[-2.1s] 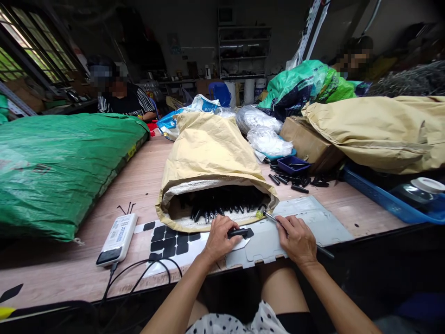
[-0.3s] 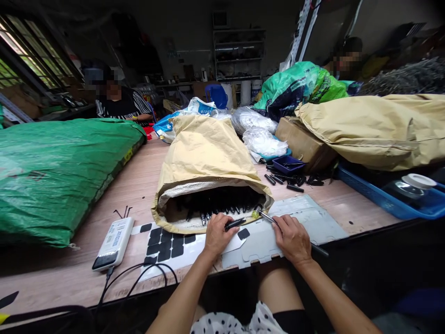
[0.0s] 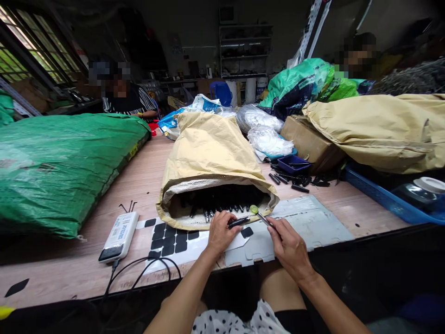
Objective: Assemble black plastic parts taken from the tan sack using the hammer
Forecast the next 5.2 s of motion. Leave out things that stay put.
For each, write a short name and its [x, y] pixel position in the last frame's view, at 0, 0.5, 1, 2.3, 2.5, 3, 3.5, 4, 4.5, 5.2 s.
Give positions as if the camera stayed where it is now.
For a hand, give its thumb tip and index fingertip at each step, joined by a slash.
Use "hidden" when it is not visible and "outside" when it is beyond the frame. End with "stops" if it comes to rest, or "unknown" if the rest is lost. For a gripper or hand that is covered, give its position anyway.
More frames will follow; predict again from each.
small hammer with yellow tip and black handle: [285, 238] [273, 245] [282, 238] [292, 233] stops
black plastic part: [237, 223] [236, 223] [238, 223] [234, 222] [235, 222] [231, 220] [237, 226] [241, 230] stops
left hand: [241, 227]/[238, 222] [240, 226]/[238, 222] [238, 226]/[237, 223] [237, 223]/[233, 223] [237, 224]/[231, 225] [238, 225]/[234, 223] [243, 229]/[242, 224] [245, 234]/[247, 231] stops
right hand: [273, 229]/[267, 218] [262, 235]/[253, 223] [269, 227]/[261, 216] [279, 224]/[273, 214] [279, 224]/[273, 214] [279, 224]/[273, 215] [246, 227]/[245, 222] [248, 228]/[250, 234] [250, 233]/[250, 230] [247, 232]/[250, 238]

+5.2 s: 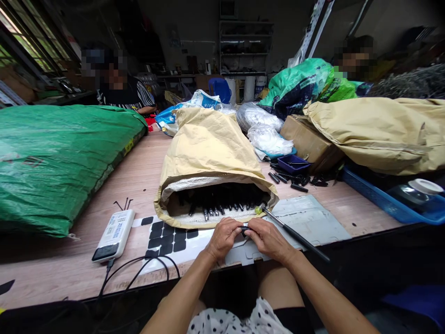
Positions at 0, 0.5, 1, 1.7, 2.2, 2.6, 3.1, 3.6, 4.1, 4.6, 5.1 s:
small hammer with yellow tip and black handle: [293, 233] [293, 233] [293, 233] [293, 233] [293, 233] [293, 233] [293, 233] [293, 233] [295, 233] [295, 236] [285, 251]
black plastic part: [243, 228] [242, 230] [249, 233] [247, 231] [243, 230] [246, 228] [248, 247] hidden hidden hidden hidden
left hand: [242, 228]/[246, 230] [241, 230]/[246, 231] [243, 230]/[247, 231] [241, 232]/[245, 230] [238, 232]/[243, 230] [241, 229]/[244, 228] [248, 254]/[252, 249] [244, 311]/[247, 296] [193, 207]/[191, 206] [235, 231]/[236, 227] [239, 233]/[239, 228]
right hand: [247, 231]/[250, 236] [245, 234]/[248, 237] [248, 239]/[252, 238] [244, 237]/[252, 238] [245, 232]/[248, 236] [250, 224]/[251, 225] [255, 215]/[255, 225] [252, 218]/[254, 225] [276, 217]/[277, 214] [276, 221]/[277, 223] [270, 238]/[261, 225]

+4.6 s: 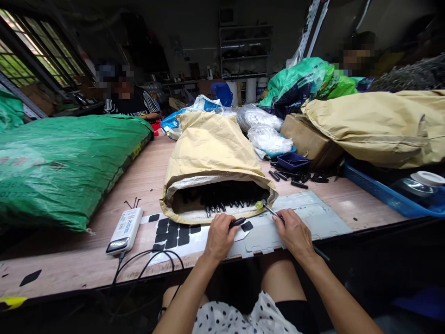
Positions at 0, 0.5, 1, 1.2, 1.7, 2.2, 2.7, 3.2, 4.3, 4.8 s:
small hammer with yellow tip and black handle: [293, 230] [282, 243] [273, 247] [276, 246] [289, 234] stops
left hand: [235, 226]/[236, 222] [239, 228]/[239, 223] [240, 227]/[240, 223] [240, 228]/[240, 224] [237, 225]/[240, 223] [238, 227]/[241, 227] [237, 228]/[239, 227] [236, 230]/[238, 227] [208, 205]/[209, 208] [223, 217]/[221, 215]
right hand: [275, 216]/[277, 218] [267, 231]/[259, 219] [260, 235]/[249, 223] [262, 232]/[254, 221] [270, 222]/[265, 212] [245, 228]/[248, 230] [244, 230]/[247, 231] [253, 233]/[249, 227] [256, 229]/[251, 226] [269, 220]/[267, 213]

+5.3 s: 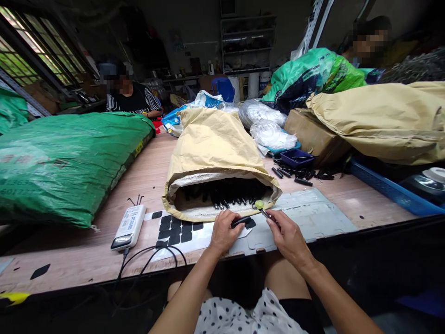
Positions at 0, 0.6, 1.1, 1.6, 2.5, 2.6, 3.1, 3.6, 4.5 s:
small hammer with yellow tip and black handle: [289, 236] [278, 241] [298, 229] stops
left hand: [242, 224]/[242, 220] [242, 224]/[242, 220] [239, 221]/[241, 219] [239, 219]/[241, 220] [240, 221]/[242, 226] [245, 231]/[247, 232] [248, 291]/[245, 291] [213, 201]/[211, 204] [244, 222]/[243, 219]
right hand: [271, 219]/[266, 212] [260, 226]/[251, 215] [279, 214]/[270, 205] [256, 222]/[253, 212] [255, 217]/[256, 218] [256, 216]/[256, 218] [256, 217]/[257, 218] [256, 217]/[257, 218] [276, 211]/[274, 207]

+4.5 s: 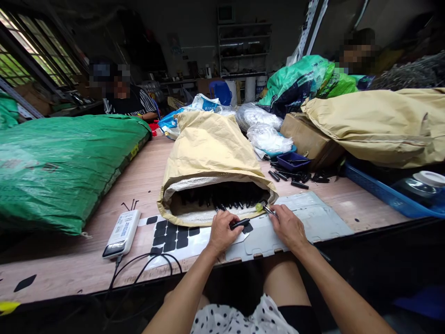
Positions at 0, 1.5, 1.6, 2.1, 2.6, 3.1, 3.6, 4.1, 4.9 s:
small hammer with yellow tip and black handle: [293, 231] [280, 238] [287, 233] [293, 235] [293, 235] [293, 235] [293, 235] [286, 228] [287, 228]
left hand: [241, 226]/[240, 223] [240, 224]/[239, 222] [241, 223]/[240, 221] [241, 224]/[242, 222] [238, 223]/[240, 223] [241, 222]/[243, 226] [239, 222]/[239, 229] [242, 226]/[242, 225] [248, 294]/[248, 284]
right hand: [273, 214]/[271, 210] [260, 220]/[253, 212] [267, 216]/[261, 208] [248, 226]/[247, 219] [245, 222]/[248, 228] [247, 227]/[251, 224] [245, 225]/[250, 228] [264, 210]/[264, 202] [264, 210]/[264, 203]

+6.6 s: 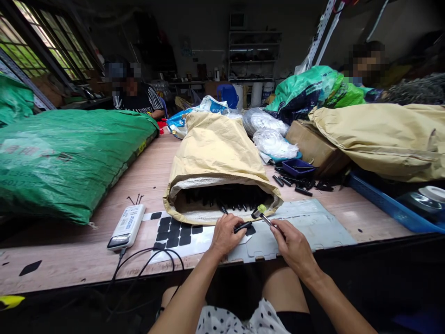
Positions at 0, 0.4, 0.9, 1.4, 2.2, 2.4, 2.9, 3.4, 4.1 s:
small hammer with yellow tip and black handle: [291, 243] [284, 248] [287, 241] [298, 234] [298, 235] [297, 234] [296, 232] [297, 233] [301, 234]
right hand: [275, 227]/[271, 223] [269, 234]/[264, 226] [271, 228]/[267, 221] [280, 221]/[279, 216] [281, 221]/[280, 216] [281, 221]/[280, 217] [281, 222]/[281, 218] [280, 222]/[280, 217] [264, 225]/[262, 217]

